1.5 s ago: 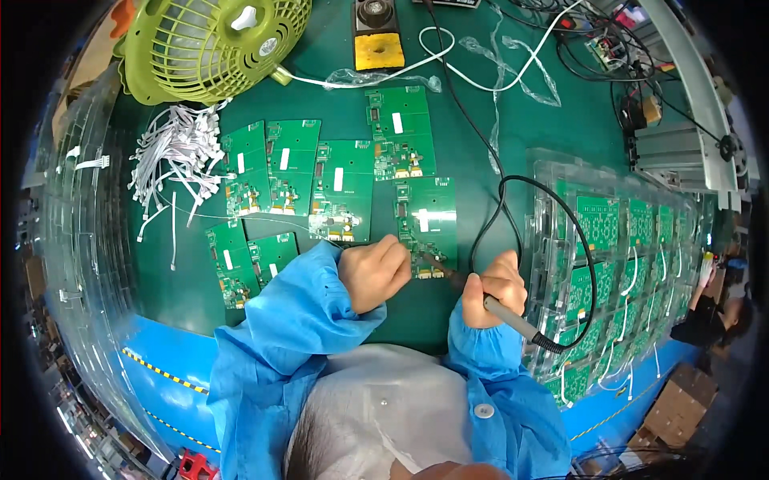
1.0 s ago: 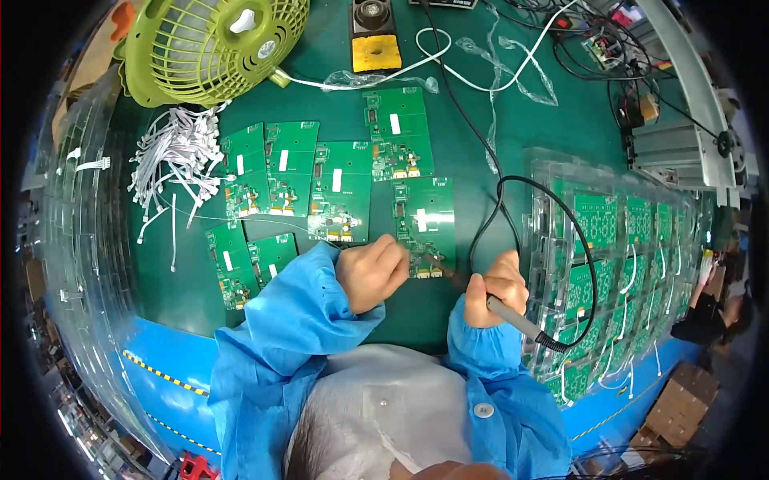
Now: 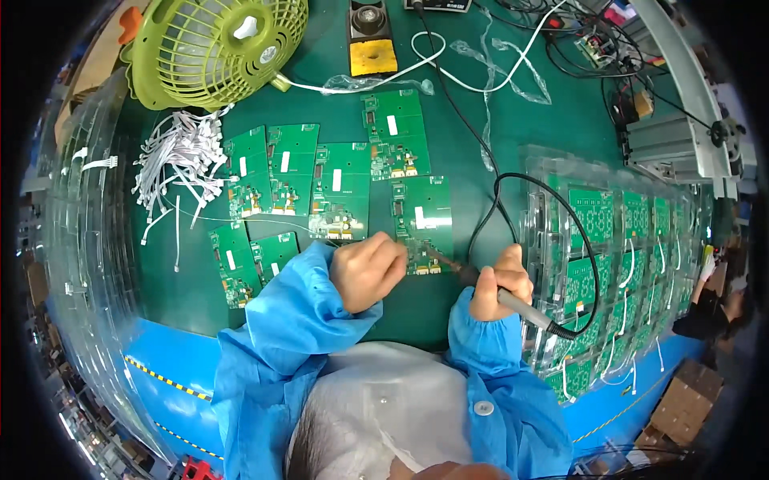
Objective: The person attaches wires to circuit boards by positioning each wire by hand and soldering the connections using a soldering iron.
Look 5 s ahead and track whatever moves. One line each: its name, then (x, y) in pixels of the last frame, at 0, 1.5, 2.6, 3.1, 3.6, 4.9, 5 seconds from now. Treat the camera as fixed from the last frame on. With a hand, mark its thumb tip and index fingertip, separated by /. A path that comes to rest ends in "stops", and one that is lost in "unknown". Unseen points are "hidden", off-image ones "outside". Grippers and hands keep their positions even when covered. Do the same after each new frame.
soldering iron: (490, 289) (489, 250) (410, 174) (497, 212) (511, 213) (394, 279) (366, 297)
thin solder wire: (258, 221) (178, 235) hidden hidden hidden (158, 296) (158, 296)
green circuit board: (275, 256) (275, 256) (284, 260) (305, 247) (310, 279) stops
green circuit board: hidden (337, 300) (335, 300) (350, 298) (308, 320) stops
white ribbon cable: hidden hidden hidden hidden (199, 201) (281, 301) (278, 307)
left hand: (395, 255)/(398, 254) (188, 265)/(183, 258) (343, 318)/(330, 287) (386, 302)/(371, 268) (204, 217)/(187, 200) (272, 299)/(271, 292) (280, 312)/(280, 306)
right hand: (477, 266)/(488, 281) (478, 245)/(483, 221) (388, 174)/(388, 142) (489, 216)/(489, 190) (507, 217)/(508, 193) (370, 303)/(378, 297) (344, 318)/(347, 314)

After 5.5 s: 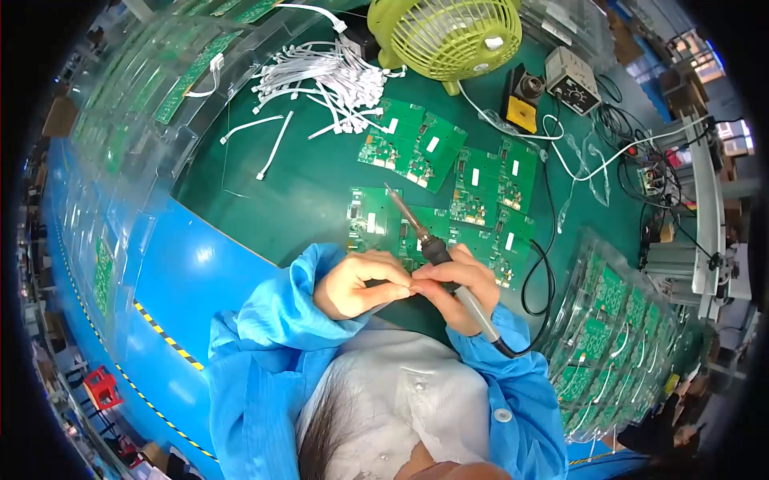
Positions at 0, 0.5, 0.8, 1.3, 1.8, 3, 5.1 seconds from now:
soldering iron: (452, 276) (465, 267) (451, 268) (461, 263) (454, 252) (434, 264) (427, 267)
white ribbon cable: (402, 289) (402, 297) (413, 300) (401, 291) (336, 225) (354, 259) (357, 262)
left hand: (406, 293)/(413, 291) (408, 287)/(416, 288) (415, 288)/(417, 284) (404, 273)/(406, 267) (347, 238)/(347, 233) (354, 260)/(351, 257) (357, 261)/(353, 258)
right hand: (413, 292)/(425, 277) (420, 287)/(438, 271) (411, 275)/(430, 267) (413, 276)/(440, 269) (419, 269)/(429, 249) (406, 248)/(425, 258) (401, 251)/(416, 257)

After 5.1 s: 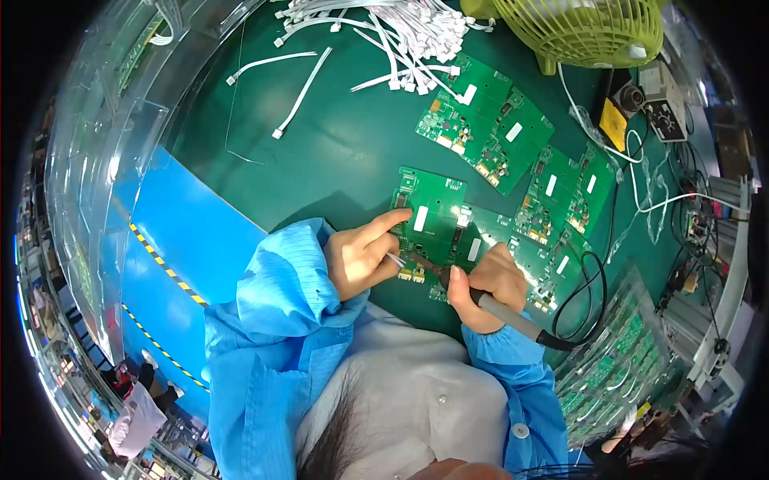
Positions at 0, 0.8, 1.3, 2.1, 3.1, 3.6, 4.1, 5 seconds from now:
soldering iron: (481, 299) (490, 291) (496, 287) (499, 296) (479, 297) hidden hidden (516, 288)
white ribbon cable: (392, 257) (392, 257) (381, 239) (384, 243) (387, 244) (388, 243) (389, 244) (381, 240)
left hand: (391, 254)/(387, 252) (391, 255)/(390, 251) (379, 244)/(379, 243) (386, 247)/(386, 243) stops

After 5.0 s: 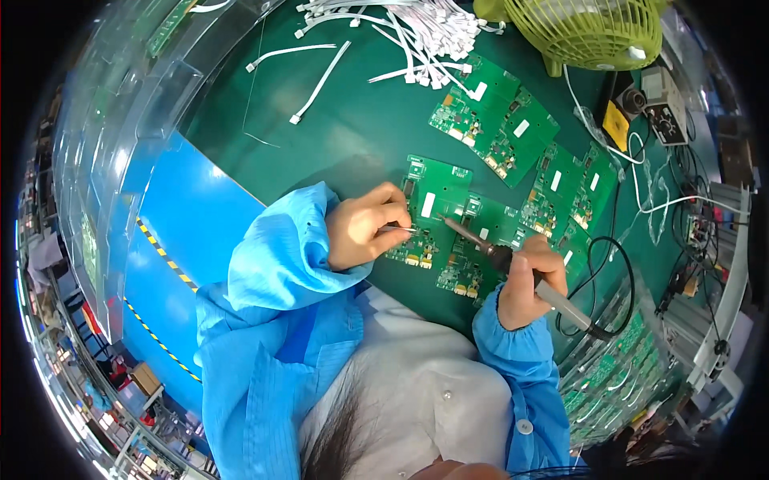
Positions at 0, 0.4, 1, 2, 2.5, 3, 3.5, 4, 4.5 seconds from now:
soldering iron: (523, 274) (515, 272) (509, 276) (485, 273) (483, 271) (482, 272) (514, 276) (506, 269) (504, 269)
right hand: (507, 258)/(519, 262) (496, 253)/(507, 259) (486, 252)/(498, 261) (462, 246)/(473, 265) (458, 244)/(469, 261) (457, 244)/(467, 261) (491, 249)/(504, 266) (486, 243)/(498, 259) (483, 242)/(494, 258)

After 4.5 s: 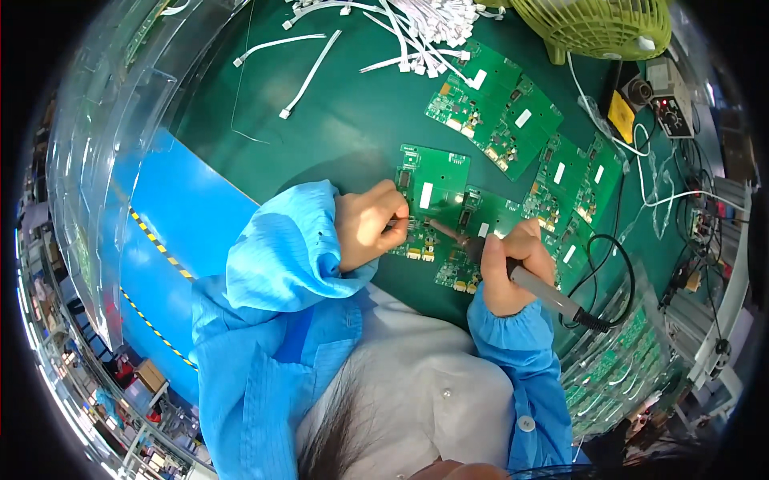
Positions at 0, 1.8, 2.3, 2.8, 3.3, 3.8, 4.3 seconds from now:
soldering iron: (506, 268) (484, 265) (607, 279) (656, 287) (679, 261) (670, 128) (663, 280)
green circuit board: (429, 203) (432, 205) (433, 204) (428, 203) (423, 204) (427, 203) (381, 183)
white ribbon cable: (392, 223) (406, 228) hidden hidden hidden hidden (322, 204)
left hand: (392, 219)/(396, 218) (398, 217)/(398, 219) (398, 219)/(397, 219) (400, 219)/(398, 221) (398, 225)/(402, 223) (397, 220)/(399, 219) (334, 159)/(330, 157)
right hand: (484, 239)/(496, 256) (463, 238)/(476, 256) (625, 265)/(614, 267) (678, 296)/(666, 274) (692, 261)/(685, 243) (663, 111)/(666, 110) (665, 273)/(671, 262)

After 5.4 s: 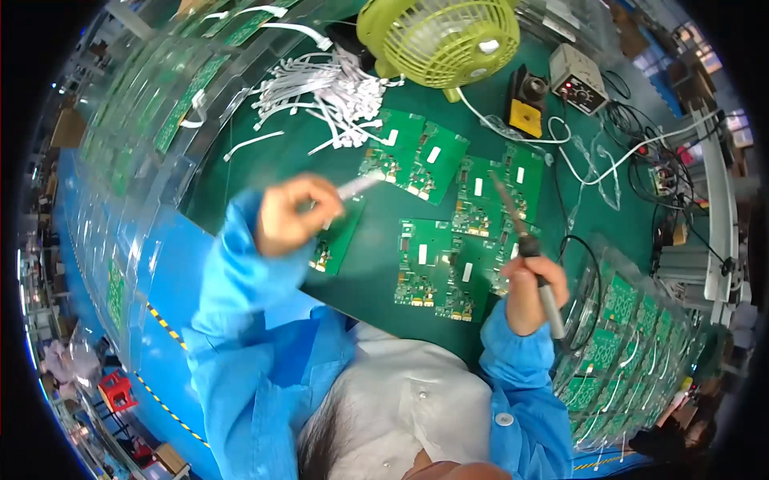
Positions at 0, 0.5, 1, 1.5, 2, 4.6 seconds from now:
soldering iron: (536, 266) (488, 271) (476, 284) (491, 280) (485, 297) (473, 297)
white ribbon cable: (351, 190) (438, 278) (430, 291) (401, 274) (402, 281) (406, 283)
left hand: (334, 214)/(334, 208) (425, 293)/(427, 280) (428, 296)/(428, 285) (403, 278)/(402, 275) (404, 282)/(403, 279) (405, 283)/(403, 282)
right hand: (514, 274)/(527, 260) (448, 282)/(471, 259) (438, 292)/(456, 276) (461, 273)/(471, 259) (462, 282)/(480, 292) (447, 284)/(464, 294)

